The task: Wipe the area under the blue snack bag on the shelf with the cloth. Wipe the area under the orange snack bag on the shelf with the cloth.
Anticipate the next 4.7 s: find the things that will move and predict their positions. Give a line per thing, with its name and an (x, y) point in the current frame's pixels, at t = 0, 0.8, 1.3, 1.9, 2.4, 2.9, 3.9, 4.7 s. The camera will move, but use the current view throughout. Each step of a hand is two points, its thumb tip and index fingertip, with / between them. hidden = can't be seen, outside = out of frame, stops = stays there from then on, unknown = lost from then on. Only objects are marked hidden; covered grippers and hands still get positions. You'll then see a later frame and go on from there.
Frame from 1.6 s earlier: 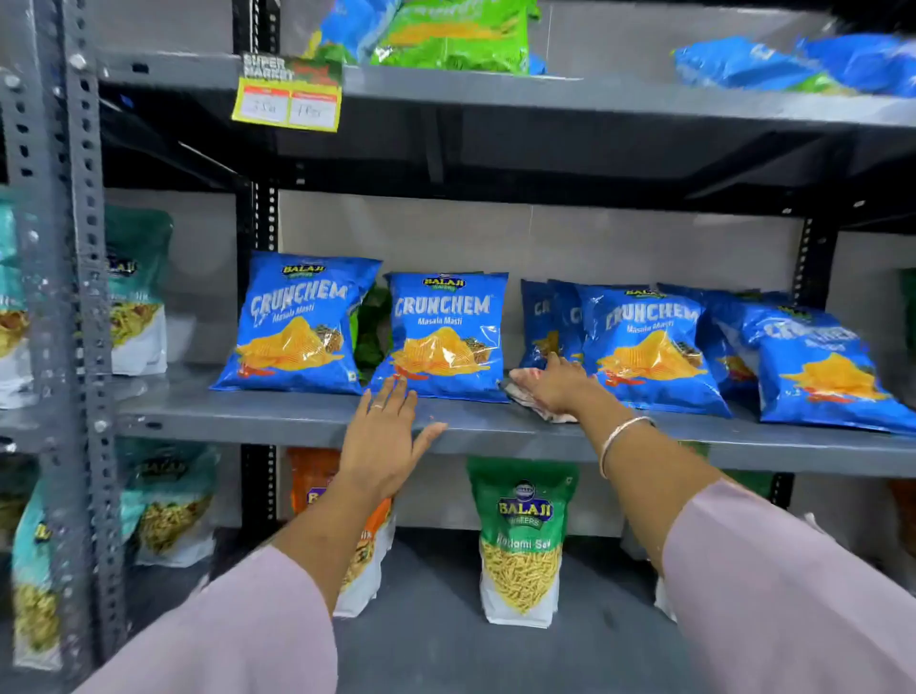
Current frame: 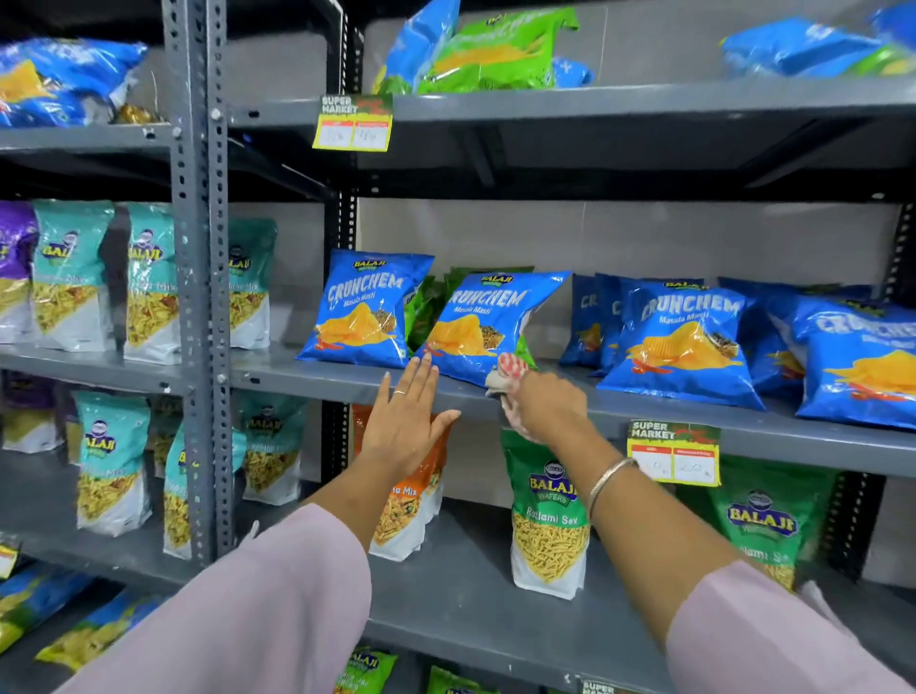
red and white checked cloth: (507, 384) (441, 413) (320, 508) (328, 485) (329, 502) (264, 576) (311, 532) (292, 537)
left hand: (455, 408)/(432, 359) (355, 428)/(330, 378) (249, 434)/(232, 391) (253, 419)/(230, 380) stops
right hand: (505, 395)/(528, 393) (466, 423)/(468, 412) (312, 500)/(331, 497) (330, 505)/(346, 488) (314, 502)/(341, 500) (274, 575)/(267, 564) (299, 527)/(300, 520) (292, 543)/(299, 523)

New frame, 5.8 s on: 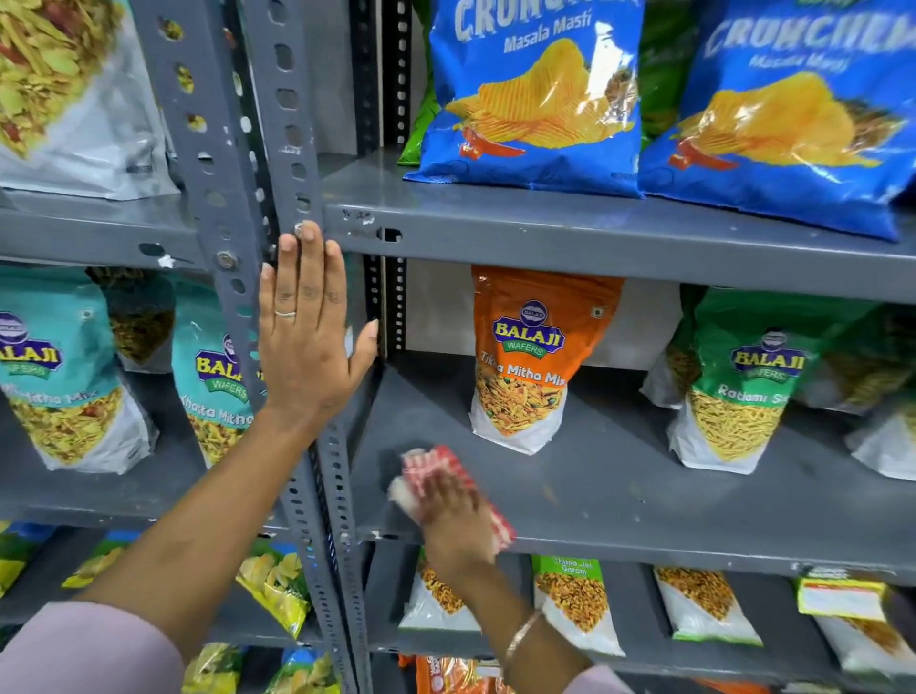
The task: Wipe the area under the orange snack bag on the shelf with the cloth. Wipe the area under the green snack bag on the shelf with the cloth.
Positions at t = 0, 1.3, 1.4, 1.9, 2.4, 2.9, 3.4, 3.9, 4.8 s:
red and white checked cloth: (441, 484) (608, 376) (607, 381) (632, 496) (623, 447) (654, 554) (620, 441) (603, 444) (732, 507)
left hand: (369, 304)/(314, 232) (554, 509)/(509, 493) (549, 515)/(509, 489) (545, 511)/(512, 468) (541, 511)/(511, 469) (539, 511)/(511, 480) (543, 509)/(513, 469) (537, 516)/(508, 491) (541, 516)/(508, 496)
right hand: (446, 508)/(436, 460) (614, 391)/(608, 384) (602, 390)/(600, 379) (649, 517)/(612, 494) (623, 464)/(602, 443) (669, 511)/(637, 506) (643, 410)/(610, 399) (601, 449)/(584, 422) (742, 529)/(725, 480)

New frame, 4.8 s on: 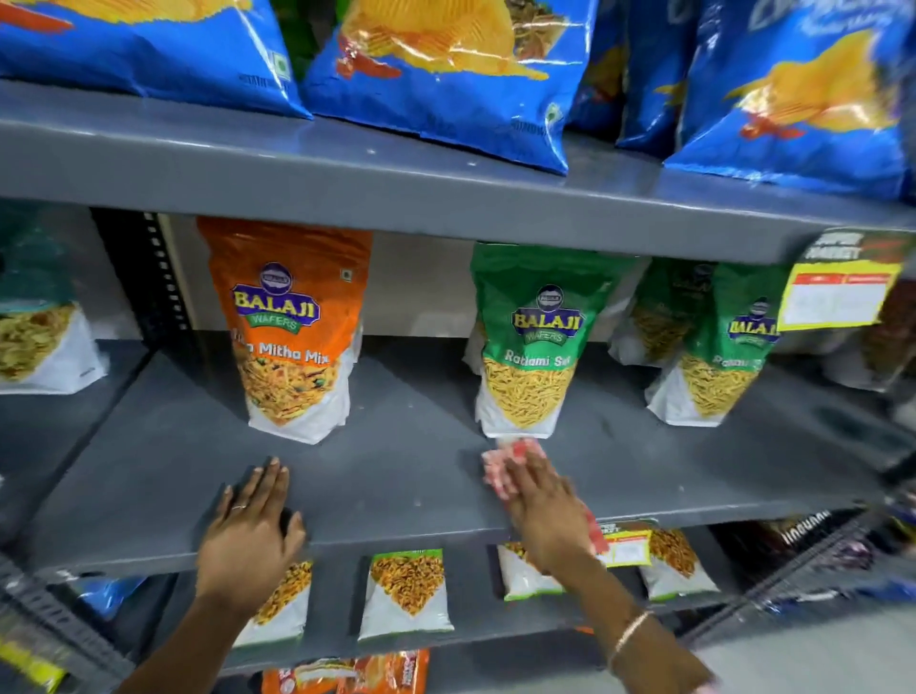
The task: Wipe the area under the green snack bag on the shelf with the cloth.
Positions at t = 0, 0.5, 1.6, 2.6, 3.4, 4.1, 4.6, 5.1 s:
red and white checked cloth: (518, 475) (482, 484) (583, 368) (617, 412) (605, 470) (722, 461) (804, 416) (717, 366)
left hand: (295, 517)/(276, 495) (321, 508)/(283, 483) (550, 497)/(514, 461) (537, 497)/(516, 456) (552, 499)/(514, 473) (723, 461)/(655, 446) (781, 476)/(706, 464) (753, 491)/(696, 467)
right hand: (525, 496)/(515, 447) (482, 499)/(470, 449) (580, 365)/(576, 345) (609, 420)/(599, 390) (601, 480)/(583, 446) (722, 465)/(713, 428) (805, 418)/(807, 394) (717, 370)/(706, 349)

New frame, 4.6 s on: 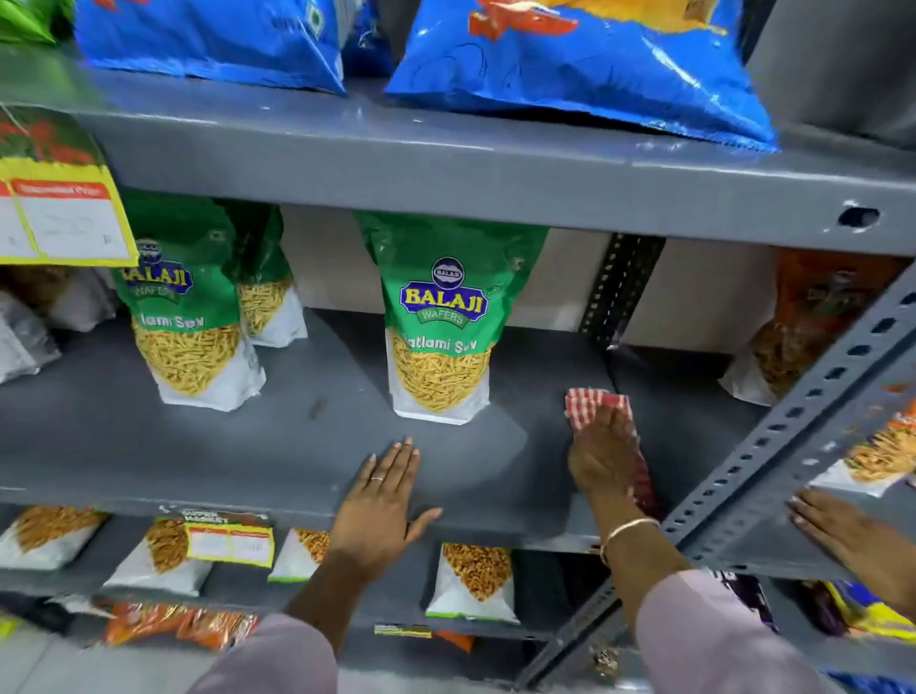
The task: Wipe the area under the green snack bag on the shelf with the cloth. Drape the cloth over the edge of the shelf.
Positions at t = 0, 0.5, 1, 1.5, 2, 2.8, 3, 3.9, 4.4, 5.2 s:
red and white checked cloth: (601, 426) (536, 355) (522, 430) (572, 441) (567, 436) (592, 411) (570, 374) (483, 489) (488, 530) outside
left hand: (443, 490)/(410, 466) (434, 505)/(406, 468) (433, 504)/(407, 463) (433, 508)/(413, 443) (435, 502)/(413, 446) (438, 505)/(415, 442) (438, 502)/(412, 451) (435, 489)/(414, 443) (461, 485)/(452, 470) outside
right hand: (594, 428)/(617, 399) (527, 359)/(531, 334) (521, 439)/(511, 411) (566, 427)/(563, 403) (572, 444)/(564, 421) (573, 424)/(593, 400) (552, 384)/(570, 355) (484, 498)/(479, 464) (507, 516)/(527, 519) outside

